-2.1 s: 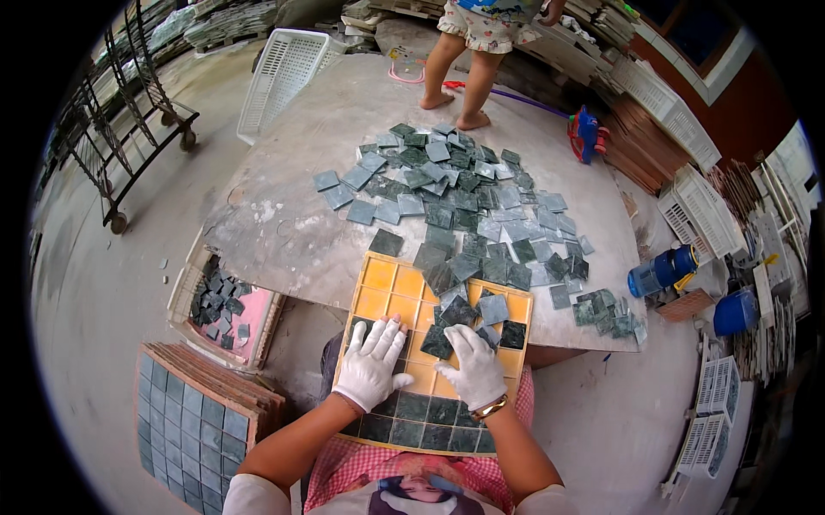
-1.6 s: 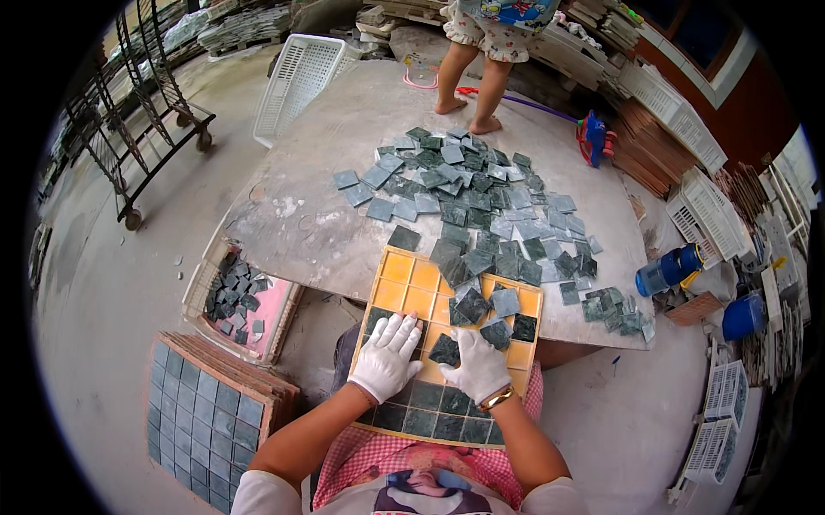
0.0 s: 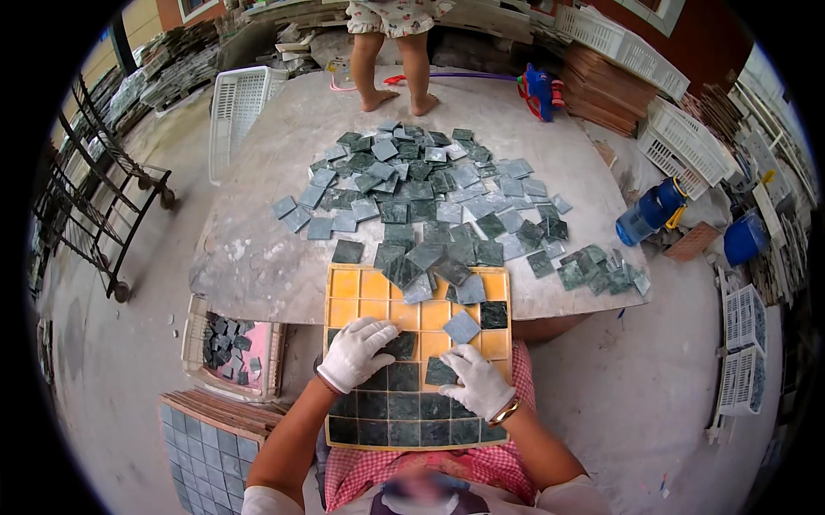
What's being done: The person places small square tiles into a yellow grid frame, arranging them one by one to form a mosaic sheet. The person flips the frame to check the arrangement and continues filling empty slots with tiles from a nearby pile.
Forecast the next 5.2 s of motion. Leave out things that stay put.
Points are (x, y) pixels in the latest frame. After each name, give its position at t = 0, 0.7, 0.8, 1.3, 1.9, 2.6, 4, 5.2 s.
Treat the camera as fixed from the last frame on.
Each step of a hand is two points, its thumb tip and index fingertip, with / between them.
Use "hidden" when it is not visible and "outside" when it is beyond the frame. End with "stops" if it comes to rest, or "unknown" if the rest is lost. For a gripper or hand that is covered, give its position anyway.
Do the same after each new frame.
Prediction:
grey-green square tile: (462, 327) (471, 331) (474, 342) (462, 377) (465, 375) (465, 375) (465, 375) hidden
grey-green square tile: (470, 290) (470, 290) (470, 290) (470, 290) (489, 292) (489, 375) stops
dark green square tile: (452, 272) (452, 272) (452, 272) (452, 272) (459, 285) (471, 274) (451, 295) (494, 345)
dark green square tile: hidden hidden hidden hidden hidden hidden (496, 245) (447, 293)
left hand: (390, 359)/(394, 331) (419, 383)/(424, 359) (426, 387)/(430, 360) (438, 410)/(443, 374) (452, 317)/(452, 297) (454, 286)/(467, 259) (448, 317)/(447, 286) (478, 393)/(482, 359)
right hand: (442, 390)/(442, 357) (476, 333)/(477, 318) (482, 333)/(478, 321) (463, 381)/(463, 361) (499, 291)/(494, 279) (491, 379)/(489, 363) (497, 261)/(502, 243) (535, 269)/(548, 254)

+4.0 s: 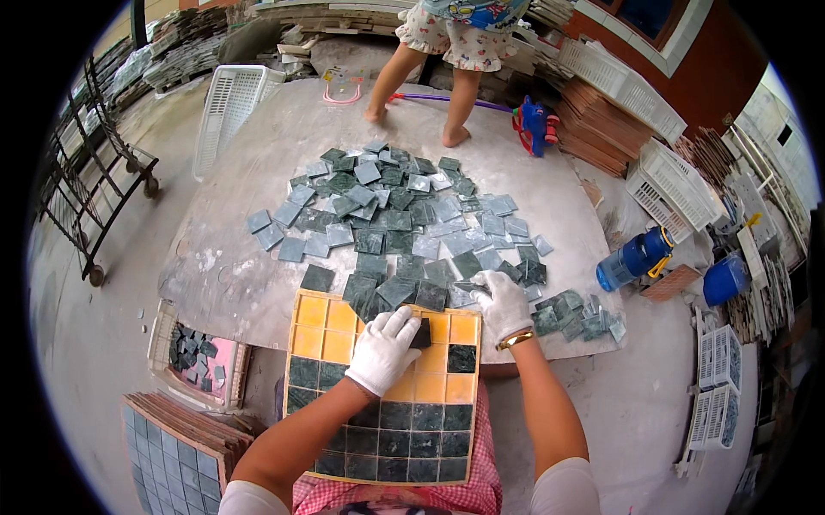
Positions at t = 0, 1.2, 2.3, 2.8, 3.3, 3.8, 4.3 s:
dark green square tile: (418, 333) (459, 387) stops
dark green square tile: (469, 286) (414, 332) (414, 332) (414, 332) (414, 332) (414, 332) hidden
dark green square tile: (467, 264) (467, 264) hidden (429, 380) (428, 386) stops
left hand: (414, 354)/(414, 323) (440, 431)/(446, 398) (439, 430)/(446, 398) (406, 454)/(411, 433) (399, 440)/(400, 422) (423, 427)/(424, 398) (376, 321)/(374, 296)
right hand: (470, 300)/(476, 283) (508, 310)/(522, 295) (471, 260)/(474, 257) (430, 396)/(432, 377) (433, 397)/(427, 372) (431, 353)/(433, 320) (443, 321)/(453, 288)

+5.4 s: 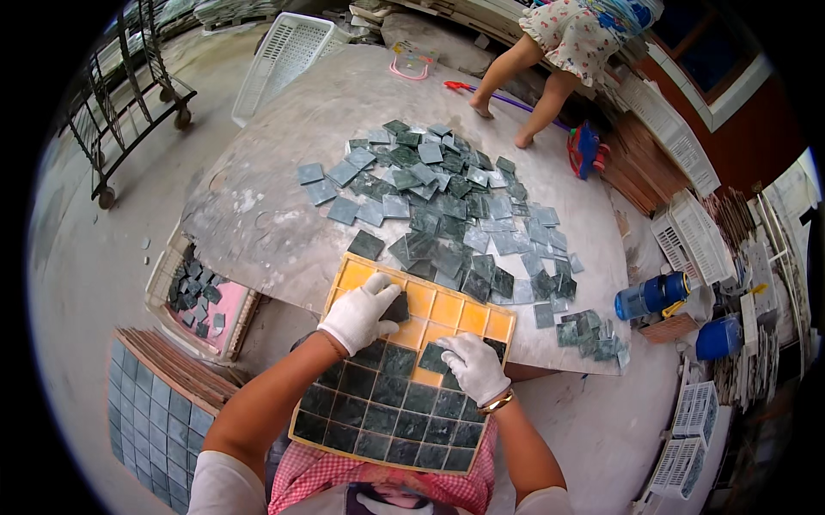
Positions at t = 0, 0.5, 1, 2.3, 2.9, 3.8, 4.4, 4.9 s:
dark green square tile: (396, 306) (389, 314) (401, 310) (414, 295) stops
dark green square tile: (366, 245) (366, 245) (366, 245) (366, 245) (366, 245) (366, 245) (357, 278) (349, 304)
dark green square tile: hidden hidden hidden hidden (412, 248) (393, 288) stops
dark green square tile: hidden hidden hidden hidden hidden (424, 257) (386, 309) (372, 316)
left hand: (391, 322)/(396, 290) (381, 330)/(387, 289) (391, 330)/(404, 278) (378, 296)/(382, 283) (378, 295)/(383, 283) (384, 302)/(386, 288) (382, 248)/(367, 228) (346, 320)/(355, 281)
right hand: (444, 356)/(440, 342) (423, 373)/(428, 350) (411, 355)/(421, 330) (409, 295)/(423, 268) (409, 262)/(425, 239) (425, 268)/(432, 247) (398, 305)/(395, 287) (379, 325)/(384, 300)

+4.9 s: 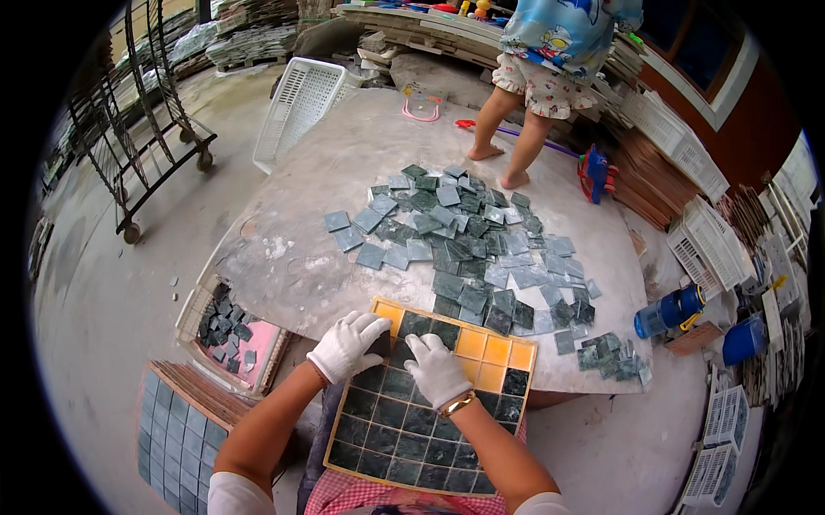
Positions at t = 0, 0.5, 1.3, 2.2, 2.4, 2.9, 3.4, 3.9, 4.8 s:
dark green square tile: hidden hidden (407, 302) (387, 317) stops
dark green square tile: hidden hidden hidden hidden hidden (423, 311) (445, 336) hidden hidden
left hand: (377, 357)/(385, 321) (378, 363)/(388, 331) (419, 389)/(409, 350) (417, 373)/(396, 336) (416, 371)/(396, 335) (417, 370)/(397, 335) (419, 366)/(400, 331) (432, 387)/(427, 347) (437, 396)/(439, 366)
right hand: (409, 361)/(412, 338) (435, 335)/(438, 319) (426, 290)/(424, 279) (441, 264)/(477, 249) (439, 261)/(476, 240) (455, 301)/(456, 287) (447, 336)/(447, 321) (443, 365)/(443, 348) (468, 281)/(483, 258)

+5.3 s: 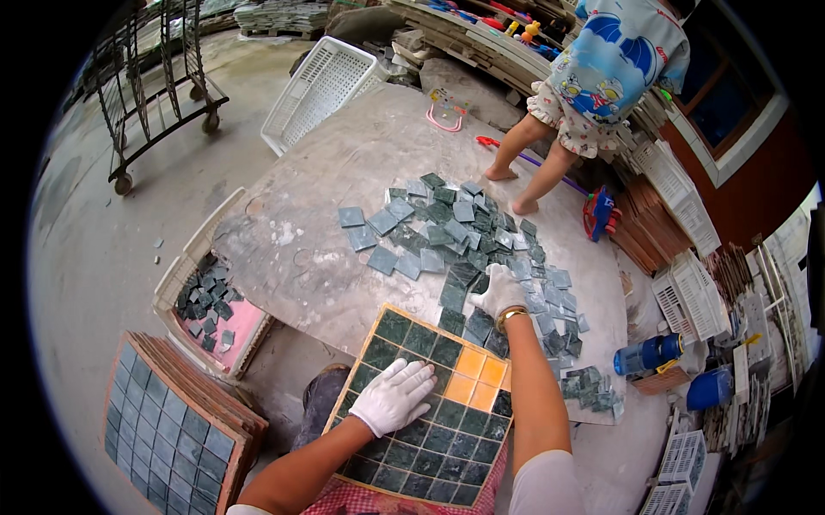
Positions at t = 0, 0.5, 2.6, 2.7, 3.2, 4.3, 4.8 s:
dark green square tile: (478, 283) (472, 358) (496, 365) (492, 366) (493, 371) (493, 371) hidden
left hand: (428, 406)/(432, 379) (423, 404)/(430, 377) (452, 389)/(462, 364) (450, 388)/(460, 364) (450, 389)/(461, 364) (456, 387)/(464, 366) (442, 369)/(452, 356)
right hand: (472, 296)/(488, 271) (460, 370)/(475, 344) (487, 359)/(487, 345) (483, 366)/(486, 352) (495, 335)/(499, 320) (484, 321)/(485, 314) (486, 386)/(499, 359)

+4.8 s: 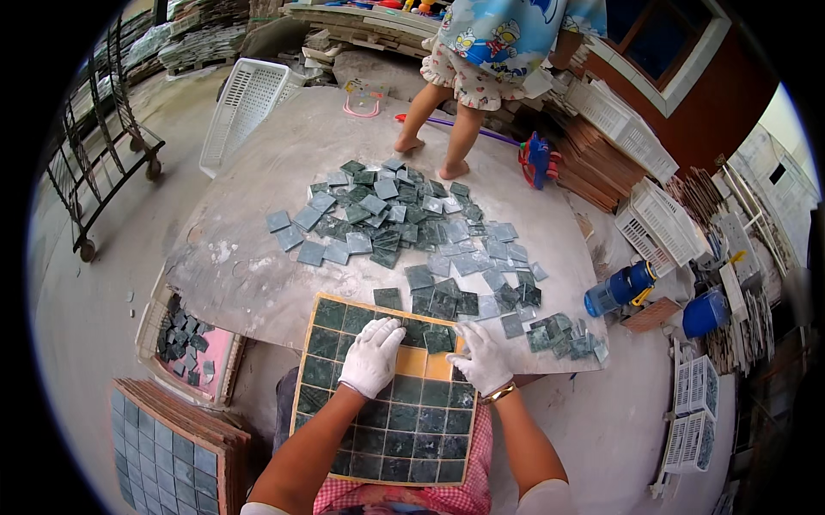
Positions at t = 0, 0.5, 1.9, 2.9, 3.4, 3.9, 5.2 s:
dark green square tile: hidden hidden hidden (422, 308) (422, 308) (419, 300) (432, 382)
left hand: (396, 347)/(403, 332) (333, 346)/(332, 331) (365, 352)/(354, 321) (373, 375)/(376, 349) (389, 382)/(393, 370) (390, 379)/(396, 367) unknown
right hand: (448, 356)/(455, 326) (406, 332)/(405, 305) (390, 317)/(401, 301) (421, 355)/(415, 345) (445, 311)/(444, 298) (410, 316)/(431, 284) (434, 303)/(453, 283)

